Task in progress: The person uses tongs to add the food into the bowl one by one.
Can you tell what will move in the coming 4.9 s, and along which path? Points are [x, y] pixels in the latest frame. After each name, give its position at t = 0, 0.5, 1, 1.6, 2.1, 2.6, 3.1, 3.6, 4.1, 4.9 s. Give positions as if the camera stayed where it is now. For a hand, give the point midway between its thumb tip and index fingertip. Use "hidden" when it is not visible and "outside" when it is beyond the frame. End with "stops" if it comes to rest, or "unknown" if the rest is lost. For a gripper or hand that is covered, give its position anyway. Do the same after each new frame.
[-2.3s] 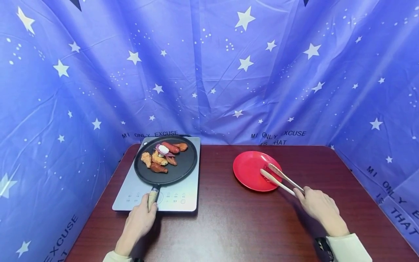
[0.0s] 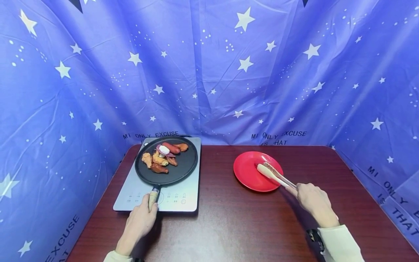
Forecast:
cream kitchen tongs: [280, 178] [278, 177] [275, 173] [269, 168] [263, 164] [257, 161] [248, 159] [240, 157] [230, 155] [213, 162]
dark red food piece: [264, 167] [258, 163] [254, 158] [248, 151] [241, 149] [233, 146] [224, 143] [216, 140] [206, 140] [189, 150]
right hand: [299, 193] [297, 191] [296, 189] [290, 184] [283, 181] [277, 178] [269, 175] [261, 173] [251, 171] [234, 176]

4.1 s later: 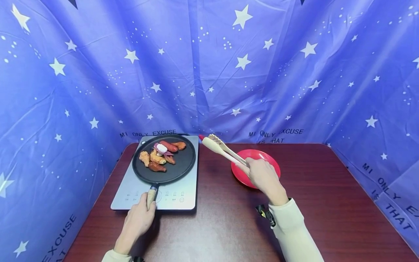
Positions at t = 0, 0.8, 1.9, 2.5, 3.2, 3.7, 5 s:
cream kitchen tongs: [228, 154] [211, 160] [201, 169] [199, 169] [200, 166] [199, 164] [199, 162]
dark red food piece: [204, 138] [187, 149] [177, 161] [176, 161] [176, 158] stops
right hand: [249, 169] [232, 174] [221, 180] [218, 180] [218, 177] [217, 174] [217, 172]

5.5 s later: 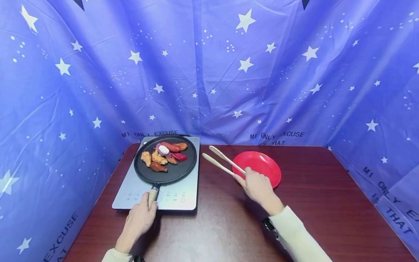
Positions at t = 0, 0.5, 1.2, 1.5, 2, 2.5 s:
cream kitchen tongs: [225, 164] [259, 172] [277, 187] [277, 189] [270, 187] [268, 186]
right hand: [247, 179] [278, 189] [296, 204] [296, 207] [289, 208] [282, 208]

